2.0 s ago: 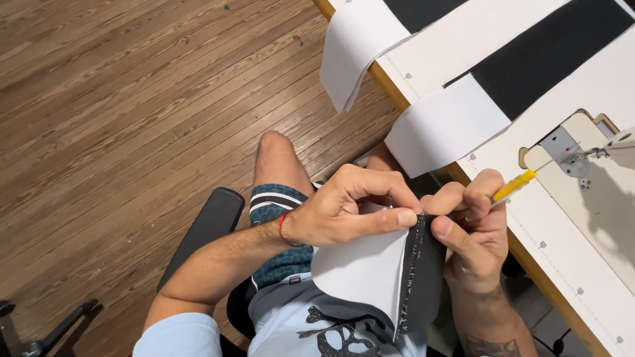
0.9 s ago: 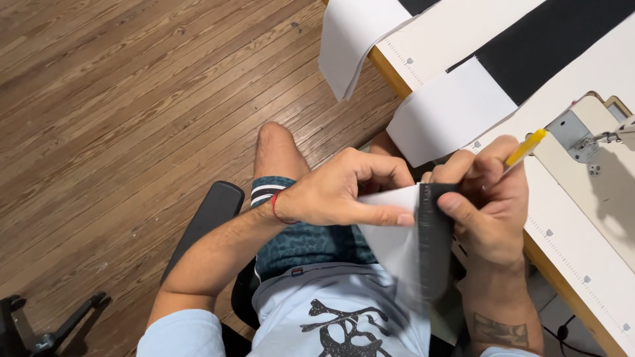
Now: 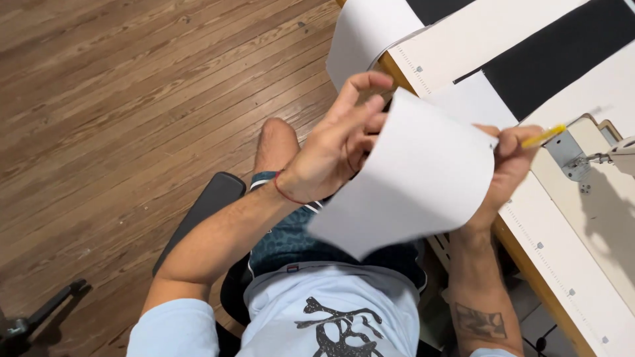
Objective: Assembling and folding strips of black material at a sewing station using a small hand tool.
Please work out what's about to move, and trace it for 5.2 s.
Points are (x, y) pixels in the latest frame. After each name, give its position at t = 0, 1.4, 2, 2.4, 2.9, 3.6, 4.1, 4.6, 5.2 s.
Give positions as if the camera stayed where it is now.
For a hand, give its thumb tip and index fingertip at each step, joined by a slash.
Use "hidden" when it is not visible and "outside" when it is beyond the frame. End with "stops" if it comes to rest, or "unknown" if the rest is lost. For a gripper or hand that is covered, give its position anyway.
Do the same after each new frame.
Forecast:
black and white fabric strip: (417, 178) (408, 177) (404, 131) (411, 170) (361, 226) (338, 235) (329, 219) (315, 208) (335, 214)
yellow seam ripper: (546, 136) hidden (523, 120) (514, 108) (424, 130) (385, 142) (384, 121) (381, 106) (389, 85)
left hand: (378, 105)/(391, 85) (335, 69)/(339, 55) (397, 177)/(403, 171) (382, 194)/(388, 189) (368, 195)/(343, 170) (333, 197)/(297, 198) (314, 177)/(301, 186) (300, 177)/(291, 173) (299, 190)/(306, 181)
right hand: (517, 132)/(504, 154) (524, 183)/(518, 179) (466, 154)/(486, 149) (446, 146)/(480, 139) (379, 180)/(412, 165) (361, 185)/(381, 176) (337, 169)/(341, 168) (335, 153)/(371, 139) (340, 158)/(372, 122)

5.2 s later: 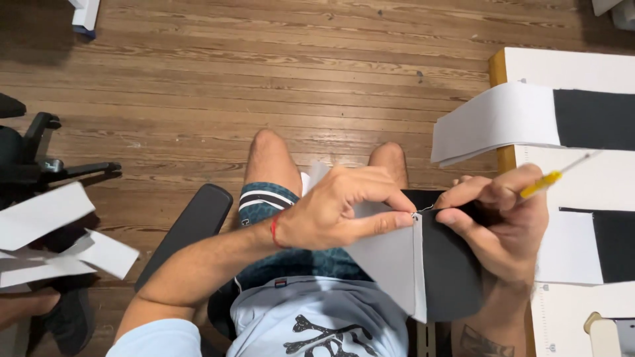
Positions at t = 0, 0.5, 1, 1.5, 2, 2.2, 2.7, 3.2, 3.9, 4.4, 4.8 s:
black and white fabric strip: (419, 260) (413, 258) (448, 288) (476, 303) (478, 275) (468, 265) (476, 259) (478, 255) (470, 248) (464, 254) (449, 282)
yellow seam ripper: (542, 183) (542, 233) (584, 228) (609, 241) (518, 299) (486, 297) (481, 290) (480, 284) (474, 268) (520, 260) (551, 223)
left hand: (407, 221)/(413, 217) (418, 224)/(407, 218) (453, 254)/(453, 252) (487, 269)/(483, 268) (483, 243)/(479, 239) (481, 253)/(473, 247) (474, 254)/(467, 246) (476, 252)/(468, 246) (479, 247)/(476, 243) (479, 248)/(478, 245) (478, 251)/(474, 248)
right hand: (445, 214)/(501, 204) (437, 235)/(516, 242) (476, 250)/(537, 247) (503, 261)/(555, 258) (517, 306)/(512, 313) (491, 306)/(496, 315) (490, 300)/(491, 314) (498, 299)/(488, 316) (494, 284)/(466, 298) (527, 279)/(482, 284) (488, 263)/(509, 250)

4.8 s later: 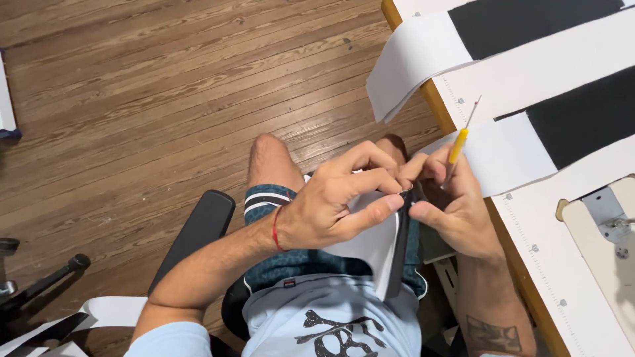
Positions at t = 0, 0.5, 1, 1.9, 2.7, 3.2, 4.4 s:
black and white fabric strip: (389, 238) (400, 246) (413, 237) (389, 185) (383, 197) (390, 174) (388, 234)
yellow seam ripper: (458, 145) (511, 164) (492, 145) (423, 221) (405, 202) (410, 194) (479, 150)
left hand: (396, 201)/(398, 198) (400, 201)/(395, 206) (407, 216)/(397, 212) (397, 192)/(375, 184) (392, 191)/(382, 180) (381, 171)/(378, 162) (395, 201)/(392, 198)
right hand: (417, 206)/(438, 184) (426, 205)/(471, 195) (425, 194)/(456, 180) (432, 226)/(434, 235) (416, 217)/(416, 222) (425, 201)/(415, 233) (401, 198)/(443, 185)

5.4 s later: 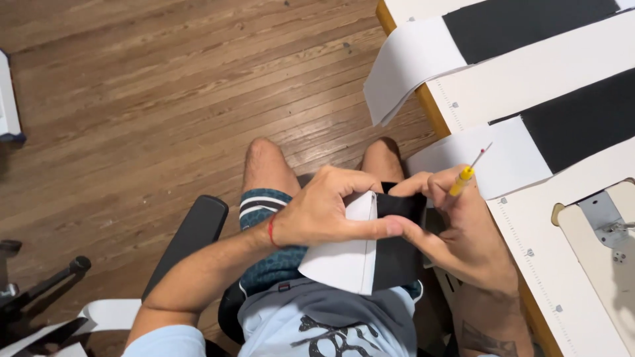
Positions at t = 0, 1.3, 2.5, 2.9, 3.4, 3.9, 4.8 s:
black and white fabric strip: (369, 250) (377, 199) (366, 204) (361, 210) (375, 221) (363, 240) (367, 223)
yellow seam ripper: (462, 179) (458, 176) (401, 201) (403, 199) (430, 178) (432, 138) (463, 152)
left hand: (398, 228)/(362, 215) (372, 169)/(355, 180) (373, 187)/(353, 185) (372, 189)/(371, 177) (380, 193)/(375, 187) (373, 213)/(374, 205) (387, 226)/(371, 202)
right hand: (393, 220)/(422, 210) (449, 184)/(455, 194) (409, 213)/(409, 221) (406, 212)/(421, 219) (438, 191)/(431, 217) (387, 204)/(414, 174) (384, 205)/(432, 183)

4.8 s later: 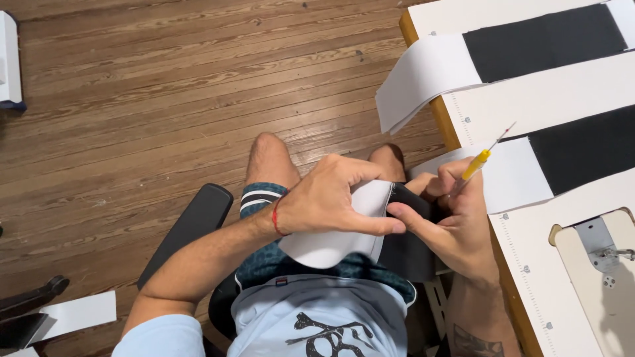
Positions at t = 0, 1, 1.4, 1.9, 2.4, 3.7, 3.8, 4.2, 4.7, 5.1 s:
black and white fabric strip: (377, 223) (381, 213) (375, 203) (372, 200) (373, 201) (375, 241) (377, 225) (375, 208) (374, 211) (377, 223)
yellow seam ripper: (477, 164) (507, 149) (418, 209) (414, 211) (404, 199) (477, 147) (510, 152) (424, 220) (415, 214) (429, 192)
left hand: (398, 227)/(383, 203) (393, 185)/(384, 186) (393, 182)/(385, 174) (391, 184)/(377, 176) (394, 191)/(390, 174) (392, 221)/(385, 213) (390, 203)/(377, 201) (389, 190)/(364, 192) (392, 194)/(365, 195) (400, 210)/(390, 201)
right hand: (394, 208)/(444, 191) (487, 169)/(457, 167) (419, 217)/(435, 235) (417, 220)/(425, 233) (405, 213)/(412, 224) (434, 205)/(449, 183) (482, 185)/(463, 182) (428, 228)/(448, 247) (415, 224)/(436, 239) (429, 206)/(423, 212)

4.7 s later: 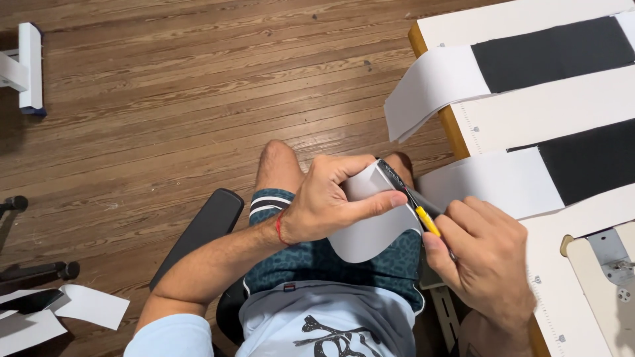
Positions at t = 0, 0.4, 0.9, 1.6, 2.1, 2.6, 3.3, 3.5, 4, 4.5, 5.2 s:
black and white fabric strip: (385, 216) (388, 228) (390, 245) (401, 244) (400, 245) (400, 248) (390, 214) (390, 215) (391, 213) (393, 227) (389, 233)
yellow seam ripper: (426, 220) (440, 199) (457, 160) (513, 167) (502, 174) (508, 171) (437, 222) (435, 226) (429, 218) (494, 180) (481, 158)
left hand: (403, 200)/(376, 201) (411, 216)/(401, 207) (403, 239)/(386, 227) (409, 237)/(393, 231) (416, 254)/(381, 234) (411, 246)/(374, 233) (403, 193)/(357, 200) (404, 195)/(359, 203) (402, 197)/(364, 203) (406, 217)/(380, 216) (400, 230)/(375, 219)
right hand: (426, 230)/(446, 245) (440, 213)/(433, 219) (402, 233)/(438, 196) (426, 230)/(478, 202) (412, 237)/(471, 208) (426, 232)/(475, 206) (447, 229)/(463, 244) (440, 227)/(463, 253) (432, 227)/(448, 241) (473, 203)/(457, 208) (406, 214)/(451, 193)

